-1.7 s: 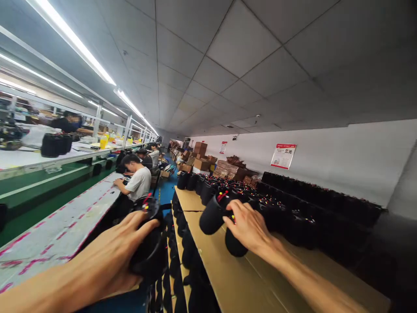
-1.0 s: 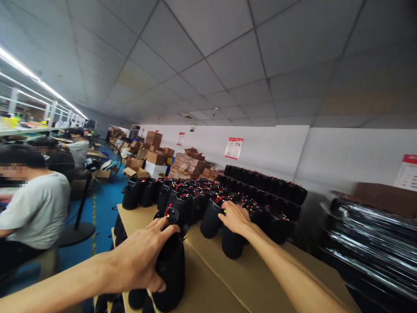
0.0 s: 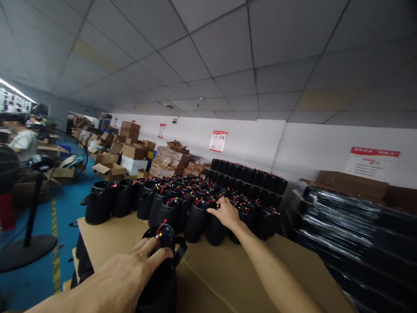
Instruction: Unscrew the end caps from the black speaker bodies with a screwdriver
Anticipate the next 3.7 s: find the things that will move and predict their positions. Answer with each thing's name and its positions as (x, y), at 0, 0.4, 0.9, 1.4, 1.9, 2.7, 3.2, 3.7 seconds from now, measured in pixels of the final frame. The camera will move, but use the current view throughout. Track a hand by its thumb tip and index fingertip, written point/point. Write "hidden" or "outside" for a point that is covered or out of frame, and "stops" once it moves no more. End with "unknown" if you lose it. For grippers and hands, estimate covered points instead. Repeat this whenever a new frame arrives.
black speaker body: (216, 227) (215, 224) (225, 214) (225, 214) (225, 214) hidden hidden hidden
black speaker body: (158, 283) (178, 272) (195, 262) (212, 238) (208, 235) (208, 231) hidden hidden
black speaker body: (160, 239) (177, 229) (192, 229) (187, 237) (186, 235) (187, 231) hidden hidden
left hand: outside/(166, 254) (159, 311)/(183, 239) (200, 264)/(201, 216) (189, 228)/(196, 223) (186, 237)/(198, 220) unknown
right hand: (212, 208)/(217, 203) (217, 206)/(216, 206) (195, 273)/(200, 227) (211, 243)/(219, 222) (205, 244)/(212, 232) unknown

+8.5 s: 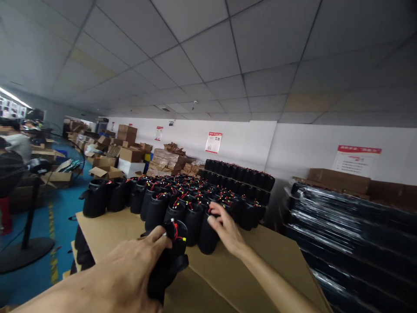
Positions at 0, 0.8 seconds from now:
black speaker body: (210, 231) (213, 221)
black speaker body: (163, 276) (213, 255)
black speaker body: (174, 240) (187, 238)
left hand: (149, 298)/(173, 247) (199, 230)/(197, 212)
right hand: (209, 218)/(210, 203) (210, 248)/(218, 228)

